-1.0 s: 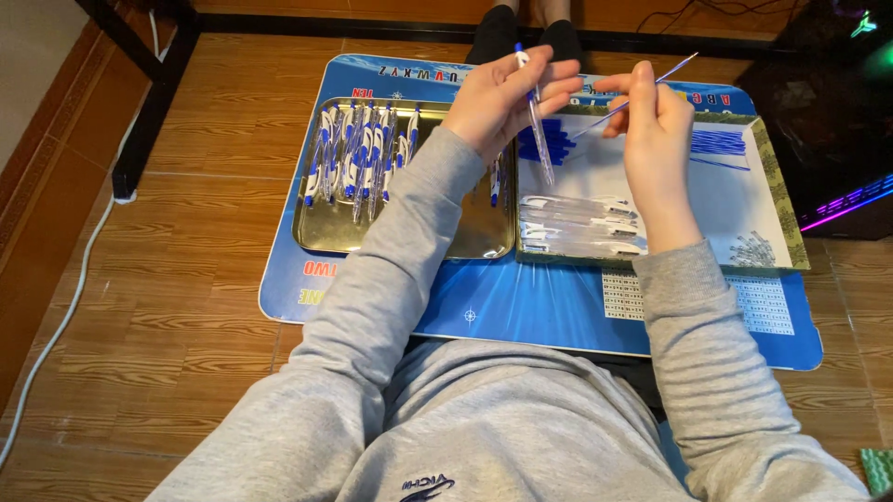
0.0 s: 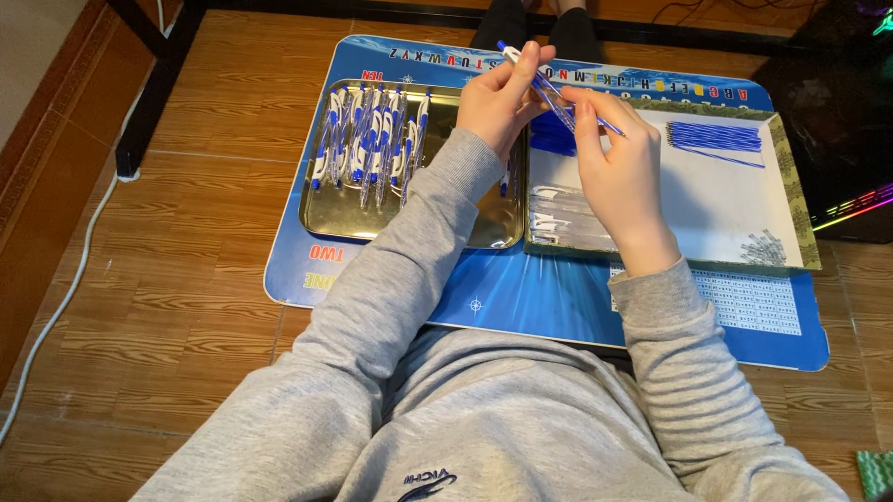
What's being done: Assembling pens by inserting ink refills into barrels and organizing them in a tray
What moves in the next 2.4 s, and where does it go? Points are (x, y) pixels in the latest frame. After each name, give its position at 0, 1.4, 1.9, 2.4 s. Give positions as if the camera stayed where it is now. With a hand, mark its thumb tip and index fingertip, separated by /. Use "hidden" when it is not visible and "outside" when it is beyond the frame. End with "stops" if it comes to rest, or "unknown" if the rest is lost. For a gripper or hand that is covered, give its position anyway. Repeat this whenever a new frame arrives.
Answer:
clear pen barrel with white and blue top: (546, 91) (576, 107) (567, 102) (592, 108)
thin blue ink refill: (592, 114) (674, 53) (655, 85) (704, 77)
left hand: (537, 48)/(556, 56) (588, 87)/(576, 104) (594, 104)/(570, 108) (605, 111)/(591, 128)
right hand: (585, 104)/(562, 92) (646, 54)/(619, 57) (624, 74)/(605, 73) (669, 47)/(654, 51)

